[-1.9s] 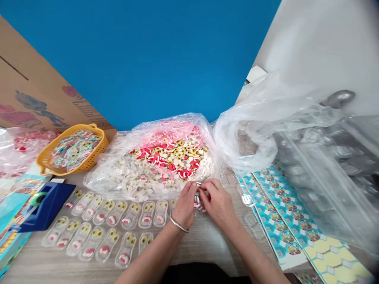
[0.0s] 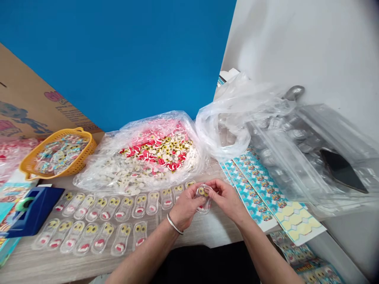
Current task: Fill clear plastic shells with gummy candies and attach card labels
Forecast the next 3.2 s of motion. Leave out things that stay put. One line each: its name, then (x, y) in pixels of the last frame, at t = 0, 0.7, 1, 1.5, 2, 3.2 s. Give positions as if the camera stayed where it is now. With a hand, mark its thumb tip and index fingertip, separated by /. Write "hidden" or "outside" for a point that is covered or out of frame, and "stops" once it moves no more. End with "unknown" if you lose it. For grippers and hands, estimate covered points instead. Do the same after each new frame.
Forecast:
clear plastic shell tray: (203, 200) (181, 234) (177, 235) (163, 238) (154, 229) (154, 229)
clear plastic shell lid: (203, 198) (181, 233) (176, 235) (163, 238) (154, 229) (154, 229)
eye and mouth gummy candies: (202, 195) (181, 230) (176, 231) (163, 235) (154, 226) (154, 226)
left hand: (212, 197)/(211, 186) (185, 232)/(185, 217) (178, 233)/(177, 217) (159, 249)/(162, 237) (156, 246)/(159, 239) (154, 173)/(158, 173)
right hand: (206, 190)/(204, 187) (183, 224)/(183, 219) (178, 226)/(180, 225) (168, 227)/(168, 225) (174, 219)/(176, 217) (168, 158)/(166, 158)

